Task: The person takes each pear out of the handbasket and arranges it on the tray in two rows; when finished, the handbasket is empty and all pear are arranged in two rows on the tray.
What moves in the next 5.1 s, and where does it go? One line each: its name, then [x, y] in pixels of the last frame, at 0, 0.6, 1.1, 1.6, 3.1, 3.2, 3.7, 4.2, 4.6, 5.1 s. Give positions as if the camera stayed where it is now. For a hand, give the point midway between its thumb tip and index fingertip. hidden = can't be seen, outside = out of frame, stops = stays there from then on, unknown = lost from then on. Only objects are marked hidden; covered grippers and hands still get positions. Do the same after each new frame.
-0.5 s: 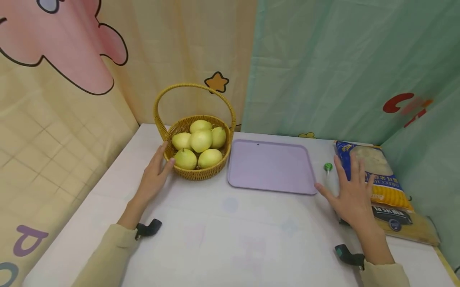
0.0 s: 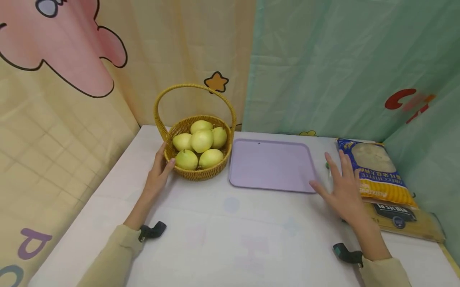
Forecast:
right hand: [319, 168] [287, 157] [264, 145] [244, 135] [200, 129] [199, 129] [194, 133] [195, 134] [195, 137] [195, 140]

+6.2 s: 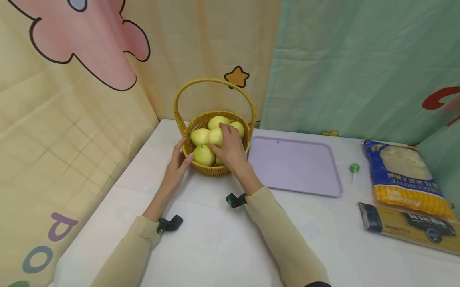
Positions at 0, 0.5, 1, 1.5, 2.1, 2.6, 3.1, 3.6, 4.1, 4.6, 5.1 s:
yellow-green pear: [217, 138] [219, 136] [226, 140] [252, 134] [268, 138] [263, 147] [261, 147] stops
right hand: [213, 134] [214, 133] [221, 137] [246, 130] [262, 136] [256, 145] [259, 144] [260, 142] [259, 141] [264, 133] [267, 115]

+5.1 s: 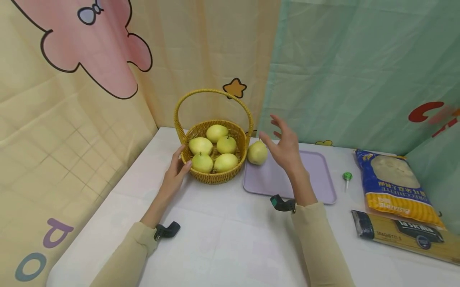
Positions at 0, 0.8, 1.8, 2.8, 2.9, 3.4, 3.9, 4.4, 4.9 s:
yellow-green pear: [226, 163] [226, 163] [226, 163] [224, 163] [224, 163] [221, 163] [221, 162] [221, 153] [235, 155]
right hand: [263, 123] [235, 135] [227, 149] [221, 161] [221, 161] [217, 164] [217, 163] [215, 153] [228, 154]

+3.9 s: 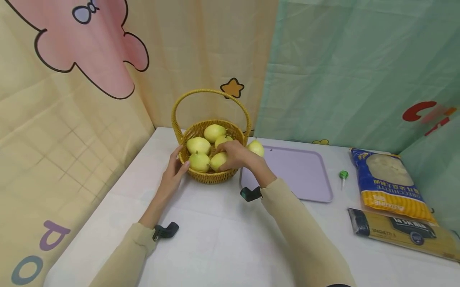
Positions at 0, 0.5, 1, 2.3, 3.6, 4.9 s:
yellow-green pear: [219, 162] [219, 153] [233, 155] [291, 143] [289, 153] [286, 152]
right hand: [215, 163] [213, 153] [226, 155] [289, 137] [289, 148] [286, 149]

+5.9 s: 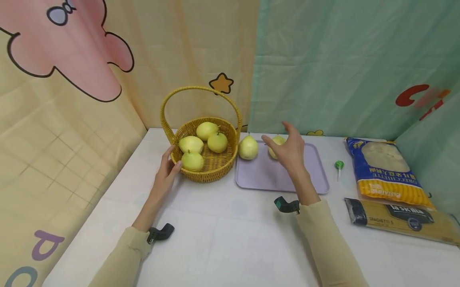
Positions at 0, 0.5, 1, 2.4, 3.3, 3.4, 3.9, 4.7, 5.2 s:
right hand: [273, 129] [253, 131] [233, 140] [201, 147] [188, 151] [188, 151] [188, 155] [188, 158] [189, 158]

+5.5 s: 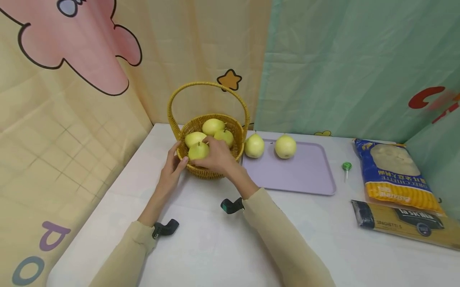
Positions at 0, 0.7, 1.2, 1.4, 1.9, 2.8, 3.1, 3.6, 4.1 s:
yellow-green pear: [199, 152] [210, 145] [226, 146] [232, 149] [251, 142] [288, 132] [297, 133] [310, 140] [315, 150]
right hand: [196, 152] [206, 145] [222, 146] [228, 148] [248, 140] [289, 128] [297, 129] [311, 135] [318, 145]

